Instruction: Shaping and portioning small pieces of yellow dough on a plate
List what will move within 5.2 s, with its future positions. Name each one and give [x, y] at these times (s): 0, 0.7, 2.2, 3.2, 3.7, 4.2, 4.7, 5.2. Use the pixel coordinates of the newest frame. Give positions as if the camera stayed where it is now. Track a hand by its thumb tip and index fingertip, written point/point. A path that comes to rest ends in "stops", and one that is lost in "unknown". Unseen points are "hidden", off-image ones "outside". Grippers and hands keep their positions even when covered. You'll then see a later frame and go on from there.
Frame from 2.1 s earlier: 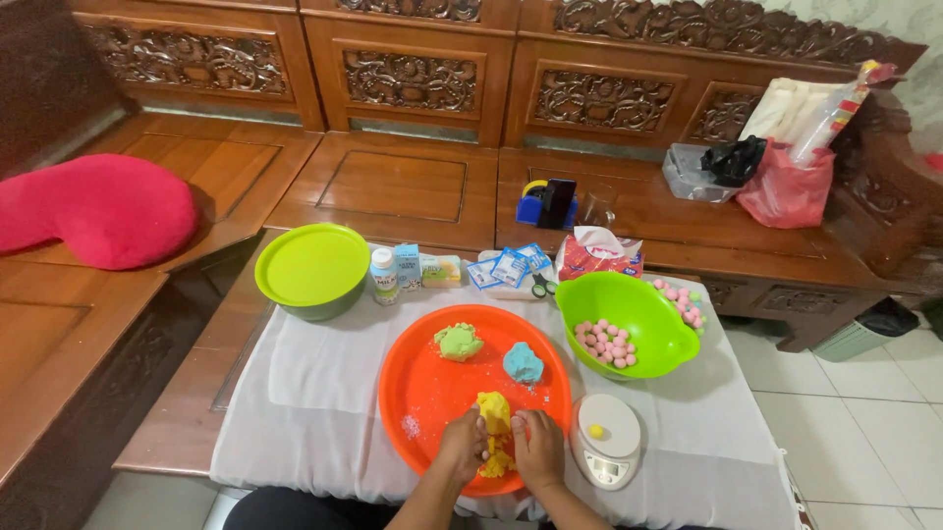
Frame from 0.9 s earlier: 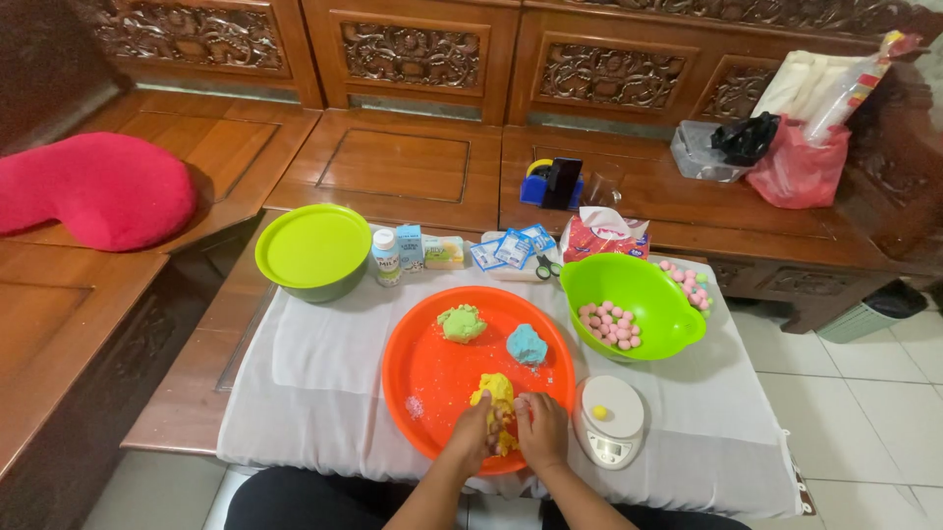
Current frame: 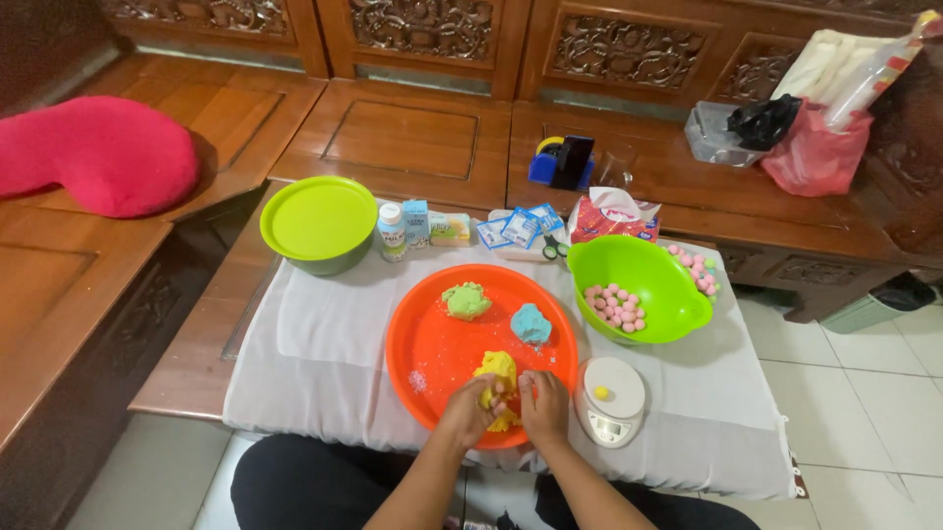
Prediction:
small yellow dough ball: [488, 397] hidden [509, 393] hidden hidden [505, 399] stops
left hand: [487, 379]/[497, 375] [490, 381]/[501, 379] [500, 370]/[511, 393] [490, 378]/[498, 382] [484, 367]/[491, 398] [506, 386]/[506, 379] [490, 365]/[500, 387] [500, 371]/[512, 398]
right hand: [522, 380]/[525, 377] [518, 411]/[522, 402] [510, 401]/[508, 392] [522, 412]/[519, 409] [515, 408]/[520, 416] [524, 405]/[527, 396] [516, 396]/[515, 383] [508, 401]/[508, 393]

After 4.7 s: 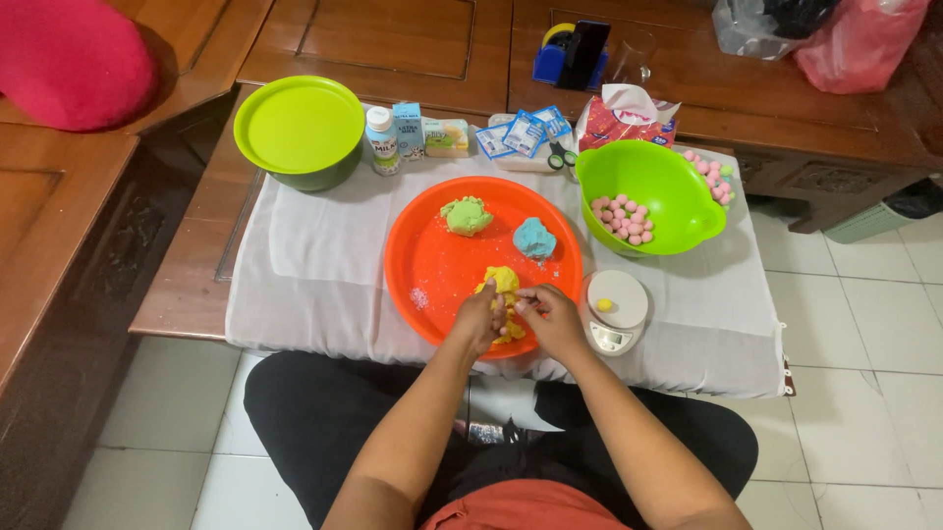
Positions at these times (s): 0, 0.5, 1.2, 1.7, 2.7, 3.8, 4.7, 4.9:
small yellow dough ball: [498, 305] [499, 308] [500, 314] [489, 301] [506, 291] [505, 282] [505, 283] [509, 277]
left hand: [490, 278]/[500, 299] [501, 283]/[512, 310] [499, 293]/[501, 278] [479, 273]/[494, 295] [501, 282]/[506, 296] [495, 268]/[504, 288] stops
right hand: [517, 307]/[516, 295] [509, 313]/[508, 305] [516, 324]/[524, 325] [516, 308]/[517, 309] [511, 291]/[507, 281] [502, 287]/[503, 274] [507, 289]/[507, 277] [503, 288]/[508, 268]

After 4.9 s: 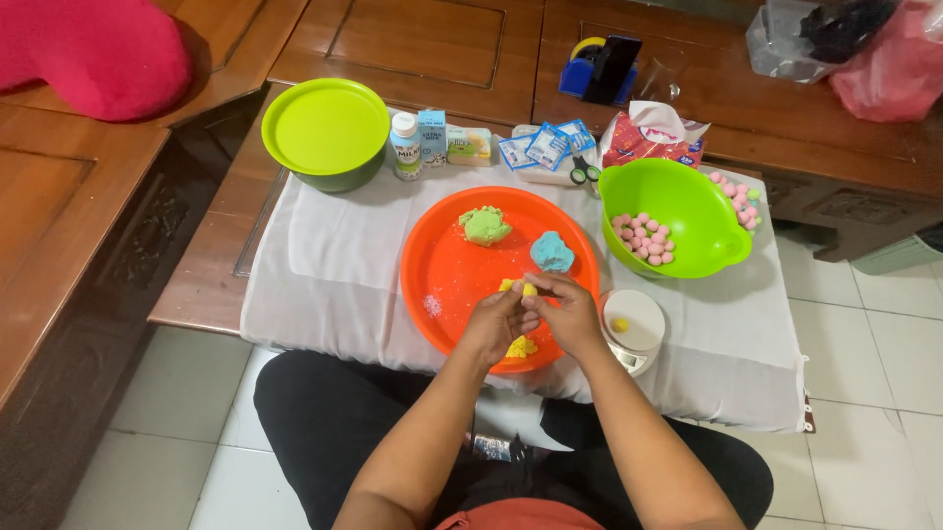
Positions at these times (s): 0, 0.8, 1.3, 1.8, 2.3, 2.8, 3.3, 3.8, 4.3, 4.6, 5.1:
small yellow dough ball: [529, 290] [522, 293] [524, 294] [522, 294] [525, 294] [523, 290] [524, 296] [524, 292] [523, 296] [641, 323] [638, 329]
left hand: [520, 281]/[527, 298] [513, 279]/[524, 300] [518, 279]/[526, 298] [518, 281]/[522, 295] [520, 287]/[519, 298] [514, 279]/[521, 296] [516, 281]/[525, 301] [512, 277]/[522, 299] [508, 282]/[526, 305] [503, 291]/[508, 304] [511, 302]/[508, 309]
right hand: [522, 301]/[528, 281] [518, 303]/[519, 284] [526, 298]/[525, 284] [522, 300]/[520, 290] [523, 301]/[525, 290] [523, 294]/[524, 279] [523, 302]/[523, 289] [528, 303]/[526, 287] [525, 301]/[525, 284] [637, 336]/[647, 302] [634, 345]/[645, 308]

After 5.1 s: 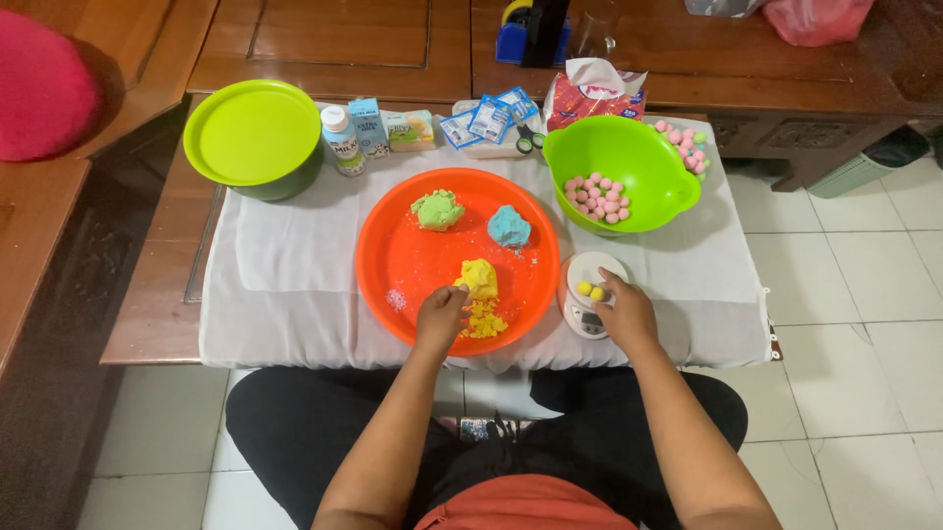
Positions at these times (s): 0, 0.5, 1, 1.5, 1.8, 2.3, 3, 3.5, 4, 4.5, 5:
left hand: [465, 287]/[466, 294] [459, 289]/[460, 296] [454, 287]/[457, 301] [471, 311]/[469, 321] [443, 311]/[440, 315] [455, 297]/[454, 312] [457, 281]/[479, 290] [413, 282]/[421, 299] [431, 282]/[454, 295] [440, 266]/[451, 297] [456, 281]/[467, 298]
right hand: [595, 310]/[601, 271] [585, 309]/[595, 270] [578, 302]/[591, 261] [496, 330]/[490, 318] [490, 324]/[490, 328] [491, 315]/[487, 308] [474, 310]/[465, 306] [474, 325]/[472, 322] [473, 311]/[471, 303] [490, 296]/[497, 306] [484, 295]/[490, 302]

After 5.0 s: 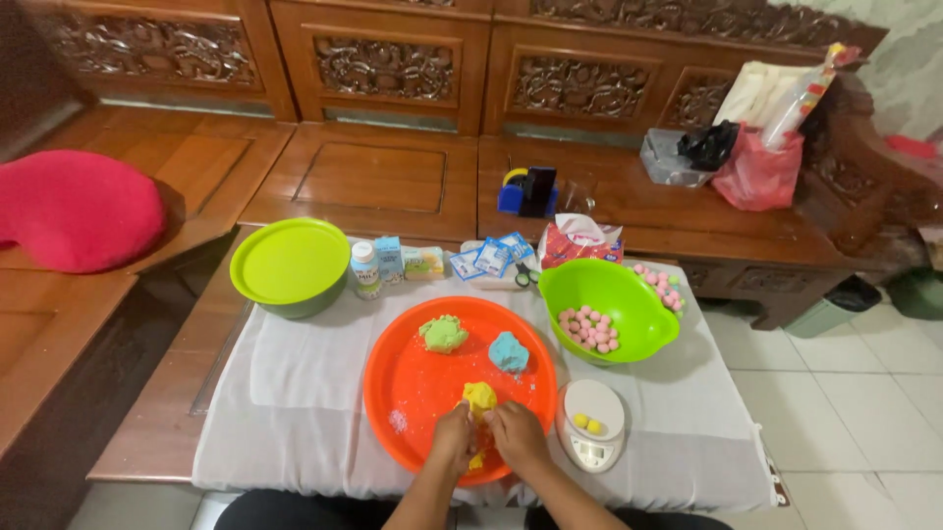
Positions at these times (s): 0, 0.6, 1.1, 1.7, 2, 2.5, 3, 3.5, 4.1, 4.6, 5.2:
left hand: [461, 400]/[471, 418] [456, 398]/[468, 428] [455, 395]/[471, 421] [482, 419]/[482, 408] [454, 403]/[464, 414] [453, 401]/[466, 422] [474, 423]/[474, 401] [466, 415]/[466, 407] [471, 410]/[485, 420] [460, 401]/[477, 416] [461, 402]/[475, 422]

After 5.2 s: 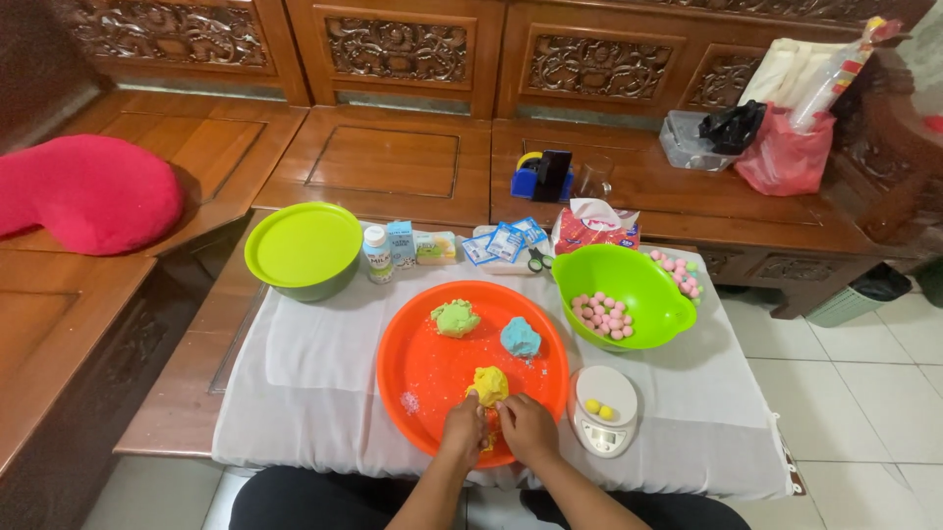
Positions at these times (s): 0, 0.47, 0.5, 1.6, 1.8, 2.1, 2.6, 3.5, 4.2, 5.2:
small yellow dough piece: [480, 420] [482, 425] [482, 426] [482, 424] [482, 424] hidden hidden [482, 401] hidden hidden
left hand: [469, 391]/[483, 411] [490, 414]/[495, 405] [494, 417]/[495, 403] [481, 409]/[497, 409] [488, 411]/[494, 393] [471, 396]/[473, 414] [469, 392]/[478, 410] [480, 386]/[485, 382] [486, 379]/[500, 403] [493, 394]/[495, 380]
right hand: [501, 406]/[504, 411] [504, 413]/[505, 412] [503, 415]/[505, 413] [504, 413]/[507, 415] [505, 420]/[501, 411] [502, 409]/[506, 413] [501, 408]/[505, 417] [520, 395]/[516, 388] [496, 415]/[494, 401] [494, 425]/[495, 419]

